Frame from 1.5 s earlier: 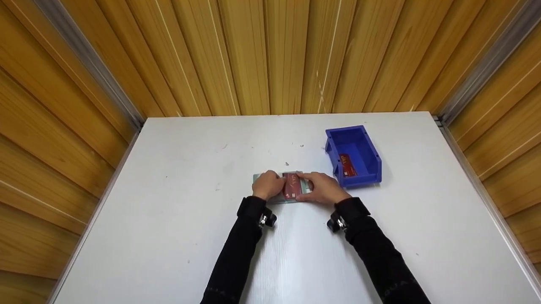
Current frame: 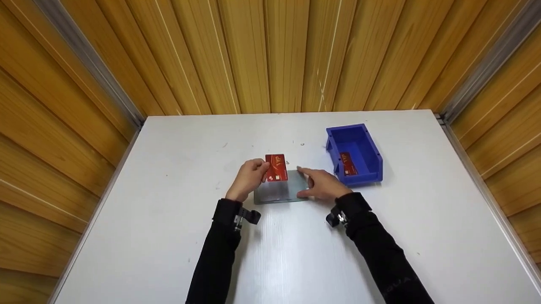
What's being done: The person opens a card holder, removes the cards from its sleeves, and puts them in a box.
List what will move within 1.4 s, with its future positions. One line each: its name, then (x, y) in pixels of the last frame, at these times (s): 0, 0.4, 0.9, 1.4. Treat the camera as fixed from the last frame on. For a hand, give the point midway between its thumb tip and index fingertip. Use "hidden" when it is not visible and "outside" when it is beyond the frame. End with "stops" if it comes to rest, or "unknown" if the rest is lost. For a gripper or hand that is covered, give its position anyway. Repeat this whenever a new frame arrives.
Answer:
red VIP card: (276, 167) (283, 169) (291, 168) hidden
left hand: (274, 171) (281, 173) (284, 175) unknown
right hand: (302, 179) (293, 158) (302, 161) unknown

